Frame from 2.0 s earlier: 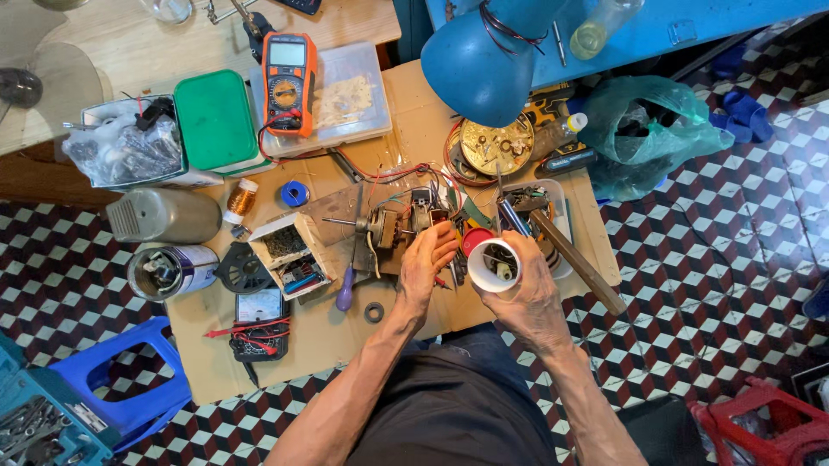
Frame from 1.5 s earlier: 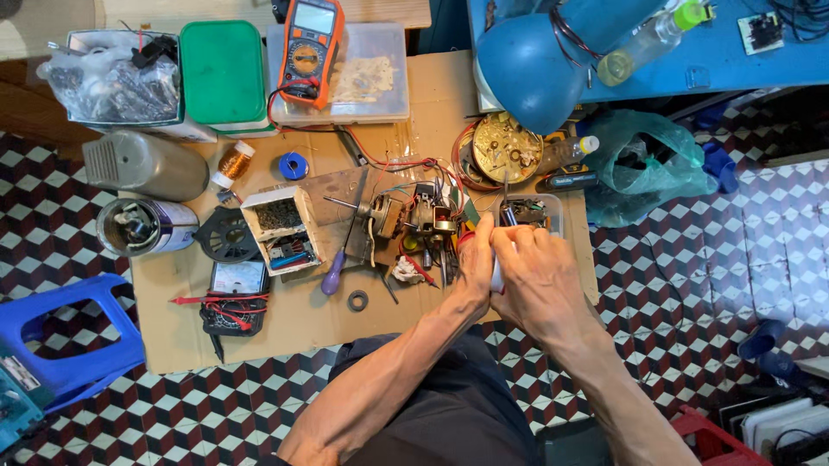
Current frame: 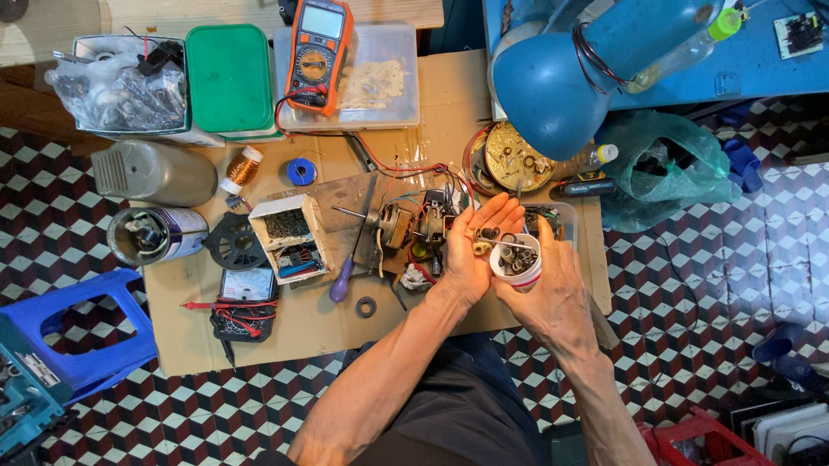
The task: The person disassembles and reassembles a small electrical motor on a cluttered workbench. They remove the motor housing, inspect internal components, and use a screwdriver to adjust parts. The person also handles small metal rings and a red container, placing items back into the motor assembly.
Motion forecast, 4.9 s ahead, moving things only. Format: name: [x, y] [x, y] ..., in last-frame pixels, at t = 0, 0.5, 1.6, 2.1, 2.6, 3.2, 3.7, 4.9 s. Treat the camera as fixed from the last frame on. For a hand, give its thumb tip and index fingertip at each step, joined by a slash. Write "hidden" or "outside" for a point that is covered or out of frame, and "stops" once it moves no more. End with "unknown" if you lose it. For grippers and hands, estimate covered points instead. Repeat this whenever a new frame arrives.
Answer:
small white jar with red label: [516, 261] [510, 270] [476, 296] [481, 301] [487, 306] stops
handful of metal washers and small parts: [512, 255] [492, 246] [460, 260] [475, 266] [482, 271] [475, 264] [476, 268] [470, 263]
cream plastic gear piece: [482, 246] [478, 252] [446, 266] [465, 279] [469, 279] [472, 276] [493, 277] hidden
left hand: [469, 205]/[506, 196] [471, 214]/[507, 206] [444, 228]/[477, 222] [460, 241]/[496, 236] [467, 239]/[499, 234] [467, 237]/[495, 237] [470, 239]/[494, 241] [464, 236]/[486, 236]
right hand: [499, 282]/[545, 220] [497, 292]/[540, 228] [459, 300]/[499, 276] [483, 282]/[494, 269] [500, 268]/[499, 258] [472, 287]/[480, 272] [513, 278]/[491, 281] [530, 298]/[532, 288]

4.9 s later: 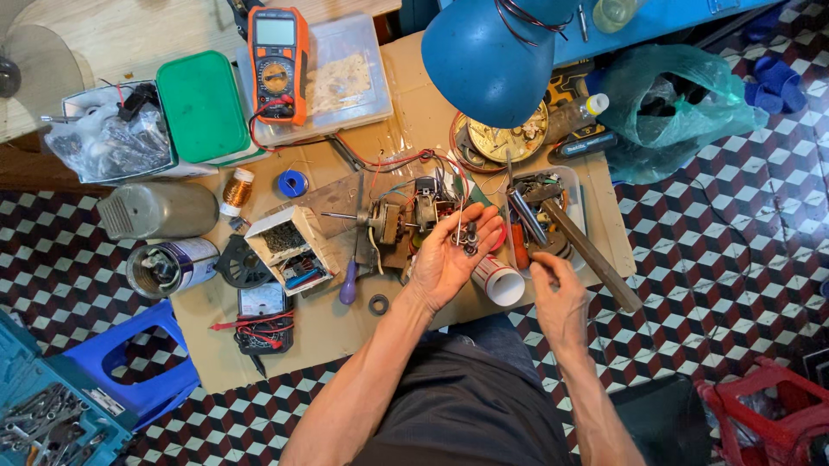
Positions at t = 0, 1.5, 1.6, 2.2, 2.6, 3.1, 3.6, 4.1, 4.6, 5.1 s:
handful of metal washers and small parts: [466, 239] [467, 258] [471, 251] [479, 218] [485, 199] [492, 197] stops
left hand: [454, 213]/[479, 209] [446, 228]/[486, 224] [446, 219]/[490, 216] [449, 180]/[502, 175] [453, 163]/[505, 156] [465, 160]/[514, 154] stops
right hand: [535, 266]/[538, 255] [516, 285]/[523, 273] [506, 270]/[509, 257] [485, 216]/[488, 201] [491, 199]/[496, 187] [494, 197]/[506, 190] [499, 193]/[506, 182] [508, 197]/[507, 186] [496, 203]/[500, 191] [510, 193]/[512, 192]

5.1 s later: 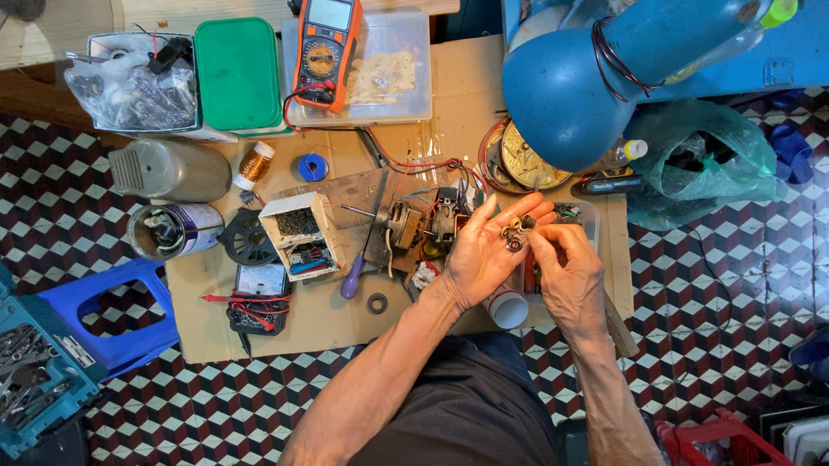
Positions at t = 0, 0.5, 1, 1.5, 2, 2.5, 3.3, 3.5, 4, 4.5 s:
handful of metal washers and small parts: [517, 233] [515, 233] [515, 233] [515, 232] [515, 232] [517, 234] [499, 241] [493, 241] [492, 240] hidden
right hand: [535, 236]/[536, 235] [529, 244]/[533, 232] [521, 253]/[525, 239] [521, 255]/[527, 246] [518, 255]/[523, 245] [524, 250]/[532, 243] [539, 239]/[533, 229] [546, 236]/[538, 225] [544, 238]/[536, 227] [541, 235]/[546, 225]

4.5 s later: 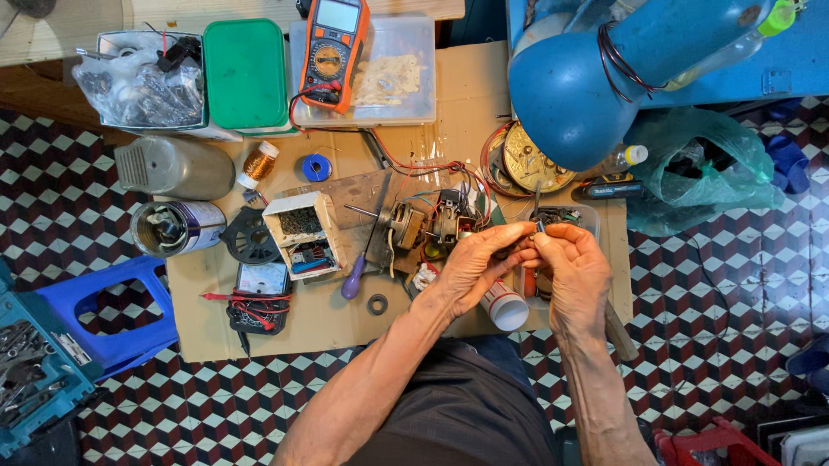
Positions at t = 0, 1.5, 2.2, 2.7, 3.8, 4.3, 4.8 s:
small white jar with red label: [504, 306] [499, 311] [475, 285] [457, 271] hidden [497, 315] [497, 307]
handful of metal washers and small parts: hidden [463, 271] [451, 259] [447, 261] hidden [497, 320] [498, 320]
left hand: [509, 229]/[527, 230] [466, 247]/[476, 250] [440, 231]/[454, 231] [434, 234]/[441, 231] [481, 306]/[479, 293] [449, 302]/[449, 299] [422, 305]/[419, 291]
right hand: [543, 237]/[548, 227] [482, 327]/[523, 301] [457, 301]/[497, 268] [438, 286]/[478, 249] [472, 304]/[488, 274] [477, 324]/[521, 311] [490, 339]/[529, 324]

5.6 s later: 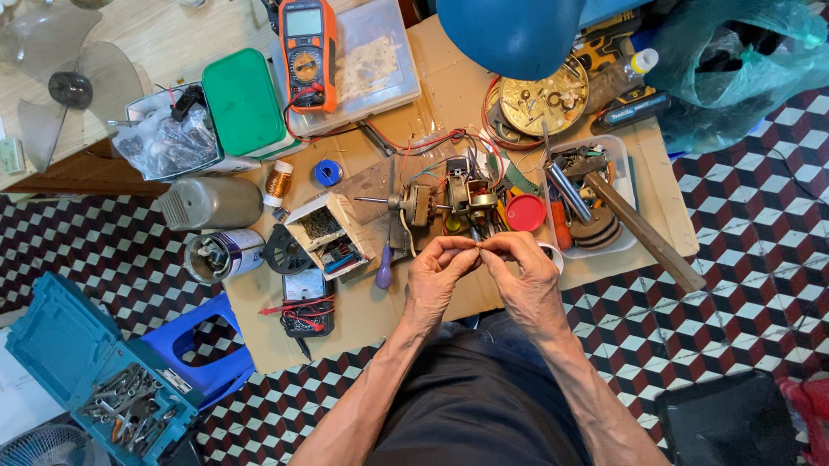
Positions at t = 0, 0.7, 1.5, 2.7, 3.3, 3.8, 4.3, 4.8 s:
small electric motor with shaft: [414, 205] [414, 205] [415, 199] [409, 195] [423, 173] [445, 166] [461, 176] [475, 179]
small dark ring washer: [478, 246] [497, 225] [508, 236] [517, 225] [514, 199] [533, 167] [489, 170] [500, 176]
left hand: [469, 254]/[469, 243] [443, 238]/[444, 235] [444, 202]/[385, 195] [424, 192]/[393, 181] [403, 173]/[416, 169] [453, 168]/[429, 151] [476, 188]/[443, 159] [495, 197]/[453, 159]
right hand: [485, 256]/[488, 245] [502, 235]/[506, 229] [514, 239]/[513, 237] [523, 228]/[522, 228] [520, 202]/[521, 201] [545, 164]/[532, 156] [492, 192]/[498, 158] [506, 186]/[508, 171]

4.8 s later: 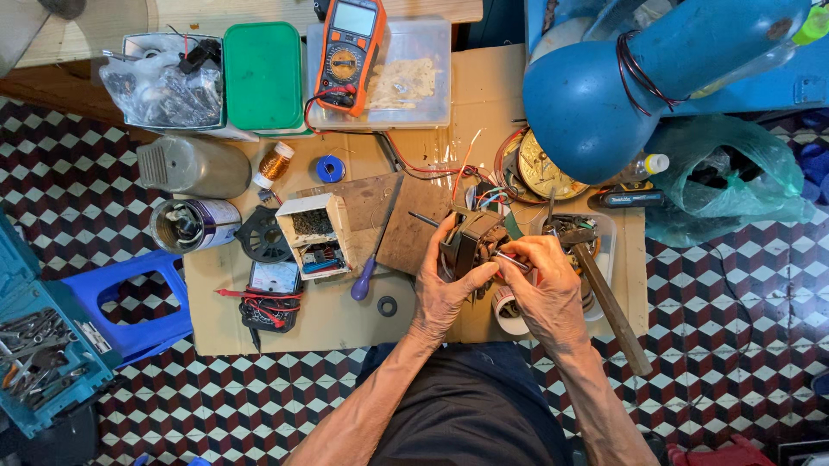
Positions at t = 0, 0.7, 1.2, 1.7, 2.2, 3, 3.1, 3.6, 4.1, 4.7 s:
small dark ring washer: [499, 252] hidden hidden [521, 261] [527, 254] hidden hidden hidden [506, 243] [490, 243]
left hand: [490, 270]/[457, 217] [494, 272]/[458, 218] [488, 269]/[452, 217] [480, 263]/[447, 215] [476, 257]/[448, 218] [475, 253]/[446, 219] [474, 251]/[448, 221] [469, 243]/[466, 226] [461, 243]/[474, 235] [461, 248]/[468, 238]
right hand: [502, 263]/[508, 249] [505, 267]/[514, 253] [509, 270]/[518, 259] [522, 269]/[528, 261] [546, 258]/[539, 249] [500, 275]/[512, 255] [495, 273]/[504, 257] [490, 275]/[499, 262] [518, 247]/[510, 235] [497, 257]/[499, 239]

